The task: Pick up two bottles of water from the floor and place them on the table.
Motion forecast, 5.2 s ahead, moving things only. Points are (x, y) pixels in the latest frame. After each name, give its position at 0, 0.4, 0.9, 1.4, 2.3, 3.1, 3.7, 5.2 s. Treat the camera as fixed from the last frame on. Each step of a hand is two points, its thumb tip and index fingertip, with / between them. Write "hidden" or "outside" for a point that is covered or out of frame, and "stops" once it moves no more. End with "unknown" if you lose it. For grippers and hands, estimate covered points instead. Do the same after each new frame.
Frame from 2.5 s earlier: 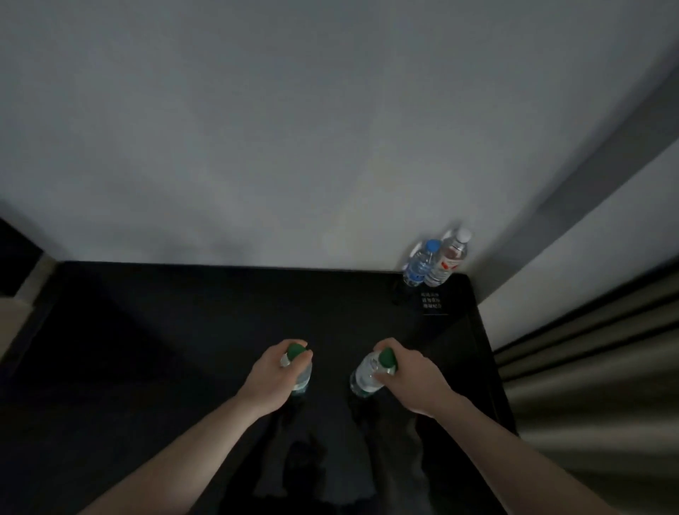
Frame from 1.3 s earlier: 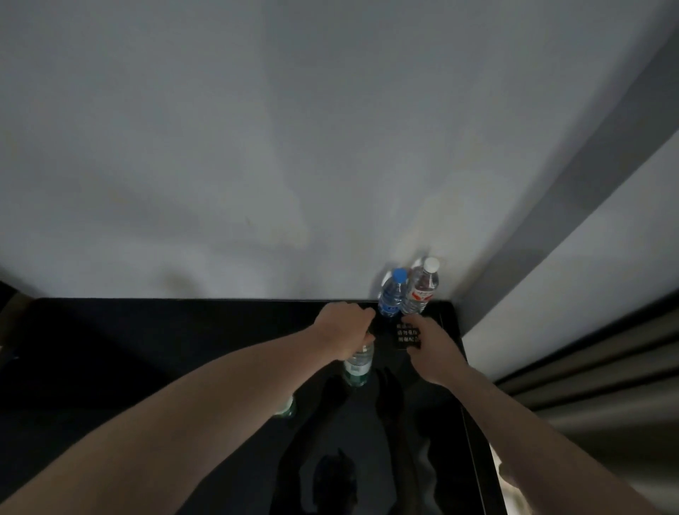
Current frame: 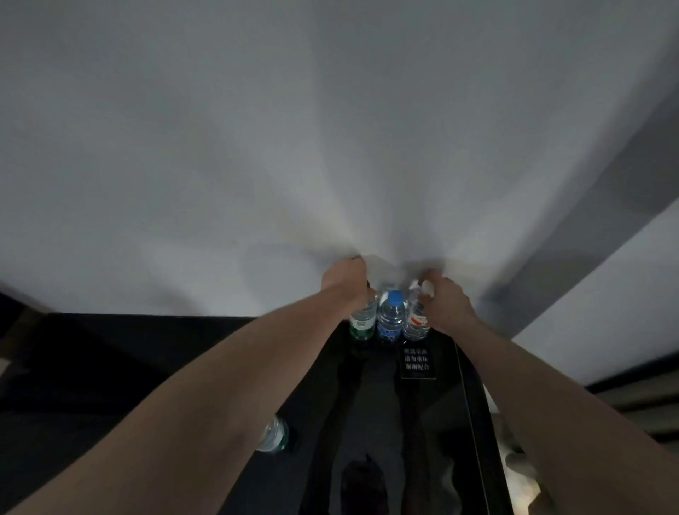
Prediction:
green-capped water bottle: (271, 435) (271, 435) (271, 435) (271, 435) (265, 432) (272, 388) (312, 323) (330, 315)
left hand: (371, 288)/(360, 275) (361, 290)/(374, 279) (360, 284)/(369, 274) (353, 285)/(361, 274) (225, 460)/(245, 409) (252, 374)/(252, 359) (304, 301)/(301, 289) (319, 285)/(326, 274)
right hand: (424, 296)/(423, 286) (425, 297)/(421, 287) (418, 294)/(416, 283) (415, 293)/(411, 282) (303, 443)/(307, 399) (326, 441)/(335, 392) (390, 324)/(391, 292) (401, 318)/(407, 270)

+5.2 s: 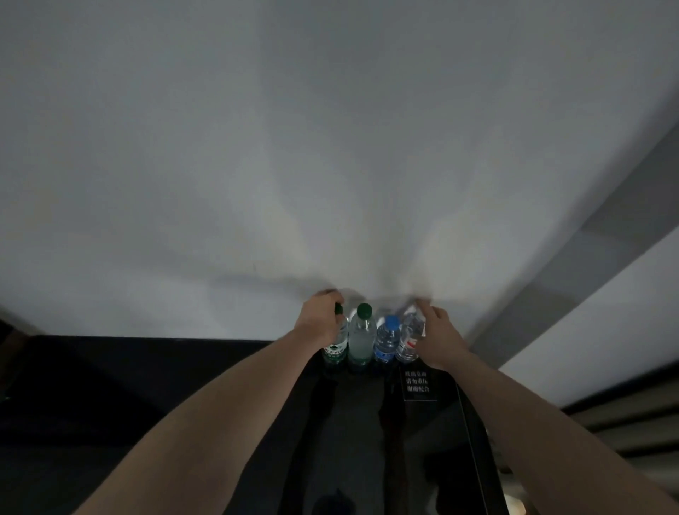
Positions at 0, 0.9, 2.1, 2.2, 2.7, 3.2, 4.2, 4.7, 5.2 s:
left hand: (335, 312)/(340, 301) outside/(149, 466) outside outside unknown
right hand: (412, 343)/(416, 298) (247, 503)/(250, 432) outside outside outside outside outside outside outside

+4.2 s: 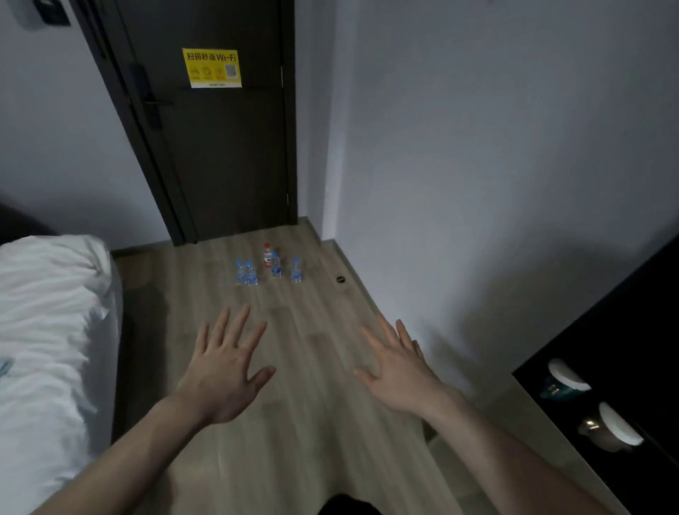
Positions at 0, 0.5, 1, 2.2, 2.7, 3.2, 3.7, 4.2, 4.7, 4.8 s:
blue-capped water bottle: (241, 273) (241, 273) (241, 273) (241, 273) (241, 273) (241, 271) (238, 222) (240, 173) (245, 186) (248, 191)
blue-capped water bottle: (251, 273) (251, 273) (251, 273) (251, 273) (251, 273) (250, 273) (253, 235) (249, 192) (250, 215) (250, 224)
left hand: (276, 360)/(262, 312) (231, 259)/(224, 233) (200, 211)/(195, 194) (217, 198)/(222, 197) (233, 249)/(238, 247) (240, 260)/(246, 259) (233, 210)/(237, 203) (232, 153)/(236, 152) (242, 163)/(241, 157) (244, 167)/(244, 162)
right hand: (354, 366)/(360, 320) (289, 267)/(298, 243) (247, 213)/(254, 195) (244, 198)/(253, 195) (245, 244)/(250, 242) (246, 259)/(248, 258) (248, 216)/(249, 214) (241, 166)/(242, 163) (238, 181)/(239, 178) (239, 188)/(239, 184)

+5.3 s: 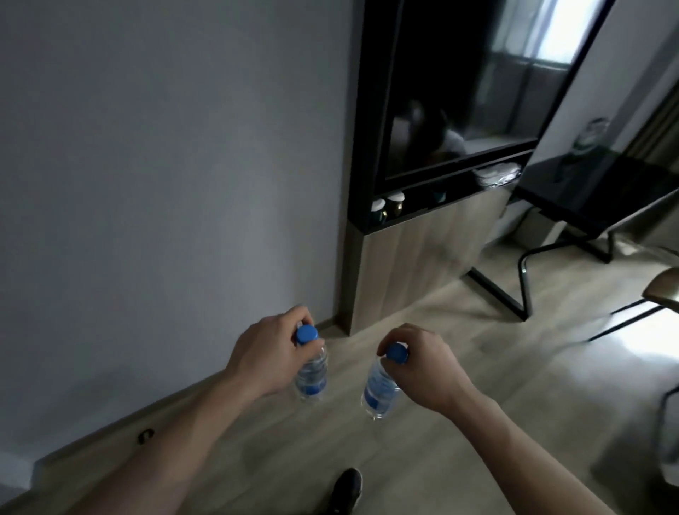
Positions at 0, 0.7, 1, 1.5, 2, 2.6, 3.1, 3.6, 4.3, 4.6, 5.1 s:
blue-capped water bottle: (310, 366) (484, 257) (560, 240) (596, 214) (615, 177) (656, 167) (650, 161) (636, 154) (631, 158) (632, 160) (626, 163)
blue-capped water bottle: (383, 383) (532, 282) (606, 265) (651, 230) (658, 196) outside outside (670, 158) (654, 157) (650, 161) (646, 165)
left hand: (323, 341)/(306, 334) (502, 240)/(486, 232) (572, 223)/(556, 217) (607, 195)/(594, 191) (627, 165)/(616, 161) (659, 160)/(652, 155) (654, 154)/(648, 150) (638, 150)/(633, 147) (631, 154)/(627, 152) (631, 155)/(627, 153) (630, 159)/(618, 155)
right hand: (394, 361)/(381, 356) (543, 262)/(540, 256) (618, 247)/(611, 242) (661, 211)/(659, 206) (670, 182)/(668, 178) outside outside (672, 149)/(674, 145) (656, 149)/(653, 147) (652, 154)/(648, 152) (649, 155)/(646, 155)

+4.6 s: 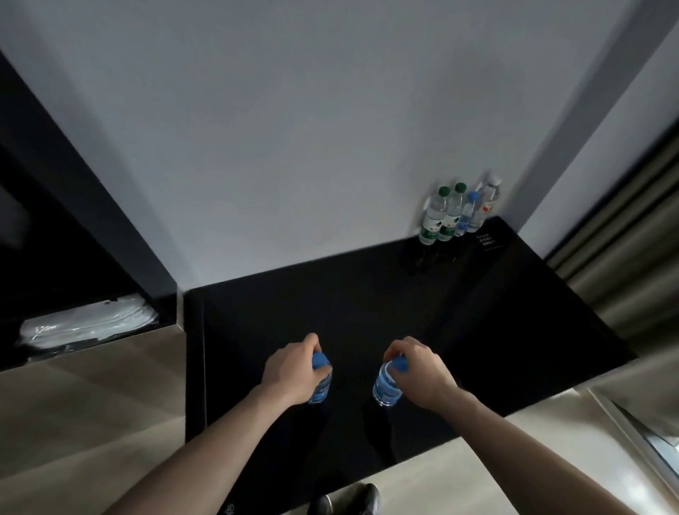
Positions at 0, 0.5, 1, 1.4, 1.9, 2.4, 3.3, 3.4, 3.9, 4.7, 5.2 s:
blue-capped water bottle: (319, 379) (321, 377) (327, 363) (345, 337) (357, 329) (364, 312) (371, 277) (373, 272) (379, 251) (394, 227) (398, 225)
blue-capped water bottle: (389, 382) (392, 382) (403, 372) (415, 345) (432, 313) (429, 311) (426, 238) (424, 234) (419, 222) stops
left hand: (328, 362)/(316, 355) (328, 370)/(323, 343) (331, 351)/(328, 336) (359, 322)/(352, 308) (376, 311)/(366, 299) (383, 295)/(376, 285) (389, 258)/(378, 248) (391, 251)/(380, 241) (396, 229)/(390, 222) (412, 205)/(402, 198) (417, 202)/(407, 195)
right hand: (394, 367)/(385, 360) (394, 365)/(399, 356) (414, 346)/(398, 334) (424, 314)/(426, 310) (448, 284)/(448, 283) (444, 284)/(437, 280) (439, 213)/(434, 214) (437, 209)/(432, 209) (435, 198)/(427, 198) (451, 199)/(439, 183) (453, 198)/(439, 181)

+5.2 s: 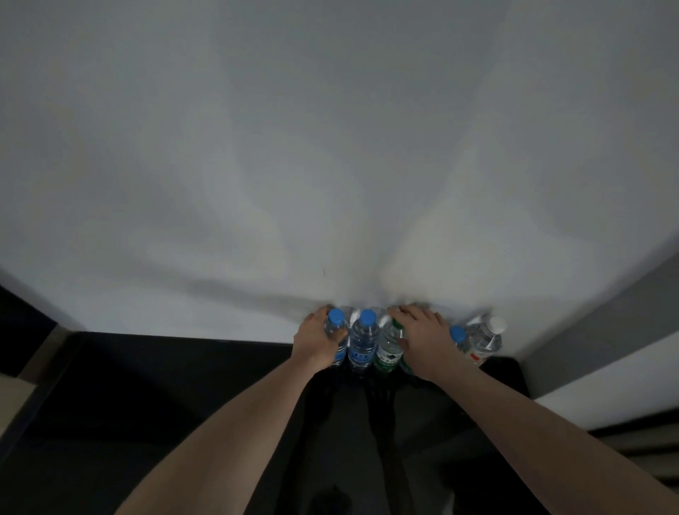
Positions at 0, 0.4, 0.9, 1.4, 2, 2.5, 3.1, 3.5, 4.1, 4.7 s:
left hand: (347, 327)/(339, 310) (331, 327)/(329, 313) (350, 332)/(339, 302) (326, 325)/(346, 312) (337, 330)/(354, 306) (317, 389)/(336, 350) outside/(24, 498) outside outside unknown
right hand: (403, 339)/(390, 305) (415, 349)/(406, 311) (414, 351)/(408, 311) (414, 352)/(406, 312) (417, 359)/(409, 311) (380, 403)/(384, 341) outside/(175, 450) outside/(46, 479) outside outside

